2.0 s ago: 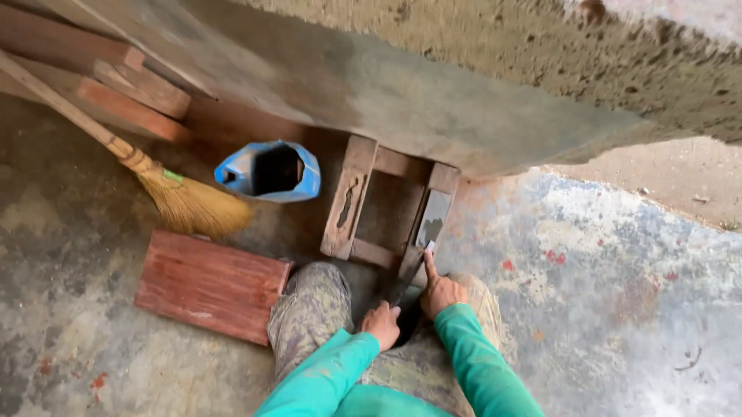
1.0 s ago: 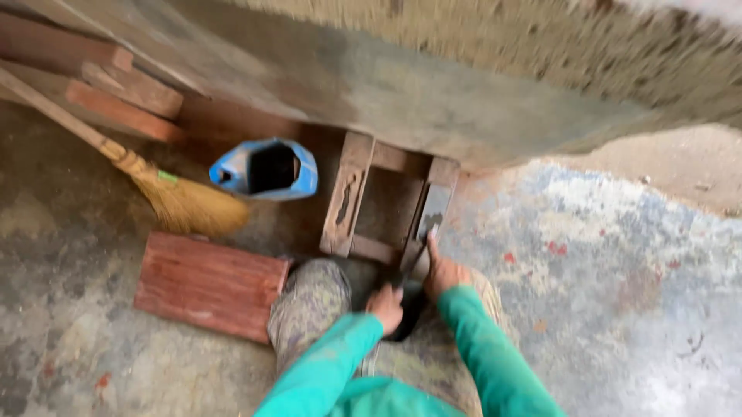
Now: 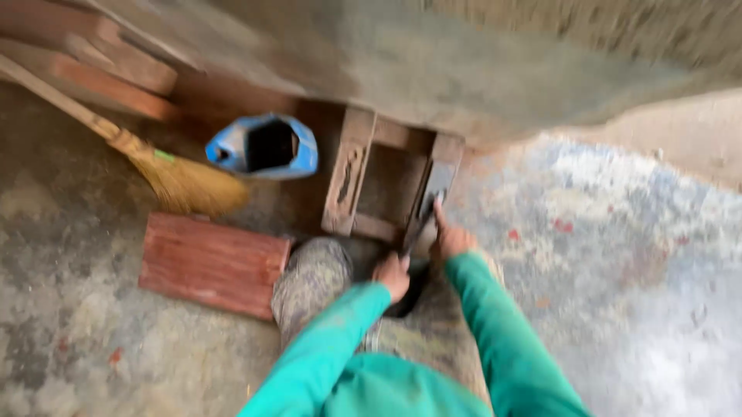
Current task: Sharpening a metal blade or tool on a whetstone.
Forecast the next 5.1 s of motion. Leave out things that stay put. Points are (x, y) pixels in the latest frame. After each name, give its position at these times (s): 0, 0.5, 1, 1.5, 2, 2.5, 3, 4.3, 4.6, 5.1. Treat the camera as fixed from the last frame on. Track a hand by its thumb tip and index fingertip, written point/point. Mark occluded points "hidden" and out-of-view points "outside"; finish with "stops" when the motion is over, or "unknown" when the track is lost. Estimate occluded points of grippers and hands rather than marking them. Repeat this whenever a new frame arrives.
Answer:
metal chisel with dark handle: (413, 236) (410, 264) (413, 237) (411, 255) (236, 231) (225, 119) (184, 176) (459, 388) (455, 384) (441, 382)
left hand: (405, 261)/(398, 265) (400, 286)/(391, 292) (407, 256)/(398, 264) (402, 277)/(394, 285) (238, 254)/(225, 241) (229, 125)/(229, 131) (186, 204)/(176, 193) (426, 406)/(421, 369) (426, 383)/(423, 356) (417, 385)/(409, 358)
right hand: (440, 245)/(440, 202) (433, 272)/(433, 229) (441, 240)/(441, 199) (441, 261)/(435, 221) (487, 291)/(488, 271) (484, 322)/(486, 307) (476, 337)/(460, 336) (541, 396)/(535, 379) (556, 409)/(521, 384) (530, 403)/(518, 384)

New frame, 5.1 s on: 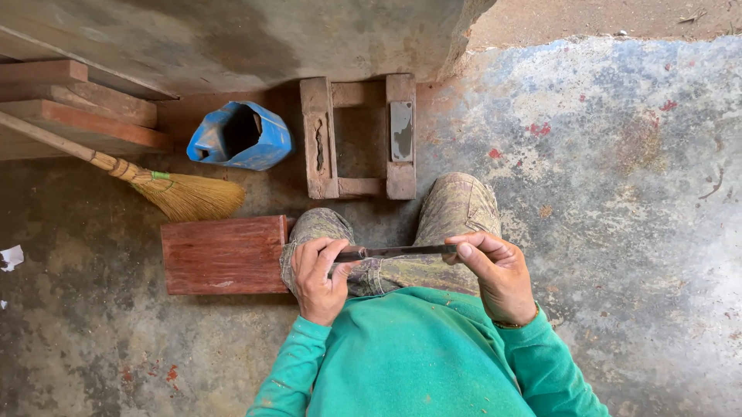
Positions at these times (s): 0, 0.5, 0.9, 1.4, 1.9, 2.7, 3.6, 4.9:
metal chisel with dark handle: (380, 253) (391, 260) (390, 265) (392, 267) (392, 266) (392, 266) (394, 268) (403, 268)
left hand: (361, 260)/(349, 241) (376, 271)/(373, 254) (361, 297)/(348, 277) (363, 297)/(349, 276) (363, 295)/(350, 275) (365, 295)/(352, 275) (366, 297)/(355, 277) (375, 297)/(381, 283)
right hand: (461, 248)/(453, 241) (466, 242)/(450, 242) (474, 227)/(467, 232) (472, 228)/(465, 226) (472, 228)/(466, 225) (473, 230)/(468, 226) (471, 229)/(466, 224) (456, 240)/(452, 239)

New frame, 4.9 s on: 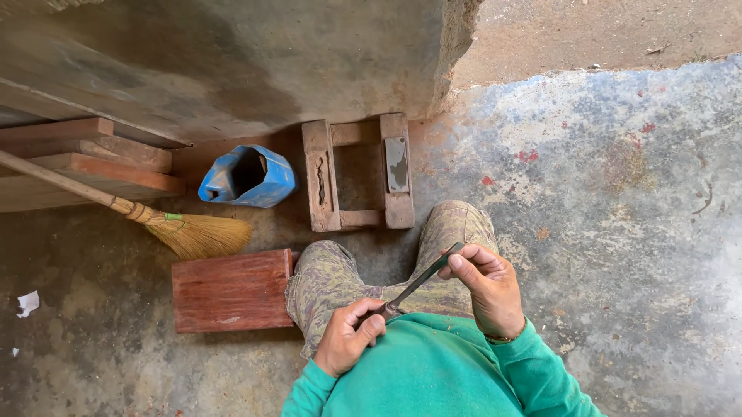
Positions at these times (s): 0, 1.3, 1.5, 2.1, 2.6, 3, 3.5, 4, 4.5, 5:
metal chisel with dark handle: (407, 292) (397, 193) (397, 202) (396, 204) (303, 184) (240, 178) (240, 188) (384, 209) (395, 209) (397, 223)
left hand: (381, 321)/(387, 308) (397, 206)/(398, 183) (393, 217)/(398, 188) (393, 224)/(397, 193) (308, 203)/(301, 195) (243, 173)/(237, 172) (247, 184)/(249, 193) (382, 233)/(388, 199) (392, 224)/(396, 201) (398, 245)/(397, 217)
right hand: (455, 262)/(451, 261) (440, 227)/(471, 208) (440, 232)/(471, 209) (439, 236)/(472, 211) (441, 229)/(476, 206) (434, 228)/(467, 207) (430, 233)/(462, 210) (433, 242)/(466, 224) (437, 245)/(469, 227) (438, 248)/(470, 229)

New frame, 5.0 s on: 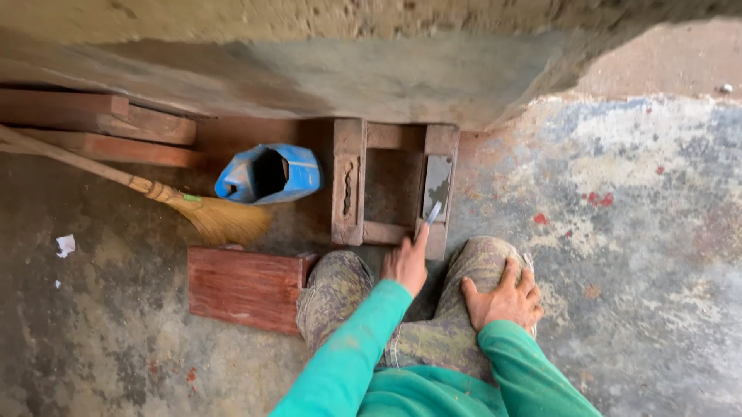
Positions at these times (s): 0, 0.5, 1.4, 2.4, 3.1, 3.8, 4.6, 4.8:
metal chisel with dark handle: (421, 233) (424, 210) (421, 219) (418, 226) (420, 220) (419, 215) (425, 205) (419, 224)
left hand: (418, 260)/(423, 225) (420, 234)/(427, 201) (418, 243)/(424, 211) (416, 253)/(421, 218) (415, 243)/(422, 212) (416, 240)/(421, 208) (420, 230)/(426, 197) (419, 253)/(421, 217)

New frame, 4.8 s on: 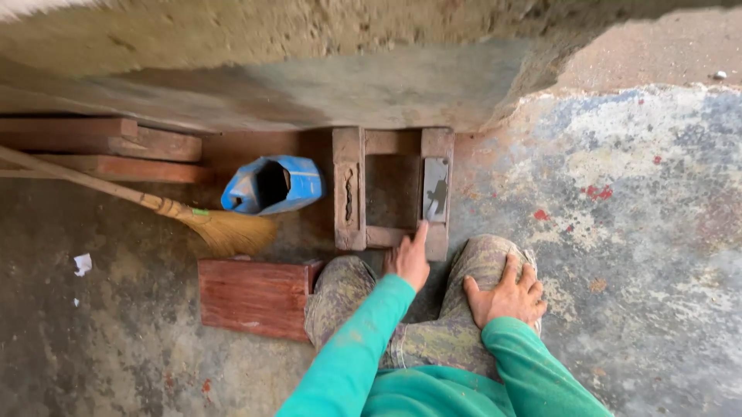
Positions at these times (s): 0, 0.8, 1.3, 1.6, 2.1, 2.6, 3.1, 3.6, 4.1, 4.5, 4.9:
metal chisel with dark handle: (421, 231) (427, 206) (415, 213) (422, 220) (418, 227) (422, 207) (423, 225) (425, 229) (427, 208) (420, 234) (421, 232)
left hand: (422, 259)/(423, 223) (423, 231)/(428, 201) (407, 224)/(415, 212) (416, 241)/(427, 217) (408, 253)/(419, 225) (412, 244)/(422, 206) (410, 260)/(423, 223) (413, 264)/(426, 226) (420, 244)/(428, 204) (412, 262)/(422, 224) (410, 268)/(422, 231)

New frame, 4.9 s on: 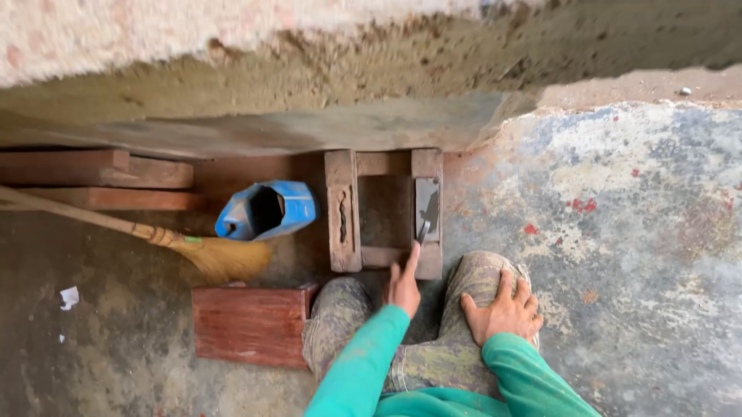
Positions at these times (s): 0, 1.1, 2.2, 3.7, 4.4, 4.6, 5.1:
metal chisel with dark handle: (415, 249) (416, 253) (421, 235) (435, 278) (424, 221) (420, 246) (423, 229)
left hand: (406, 285)/(417, 248) (411, 287)/(417, 250) (413, 265)/(422, 232) (435, 277)/(436, 242) (417, 254)/(424, 220) (411, 279)/(424, 245) (414, 265)/(426, 227)

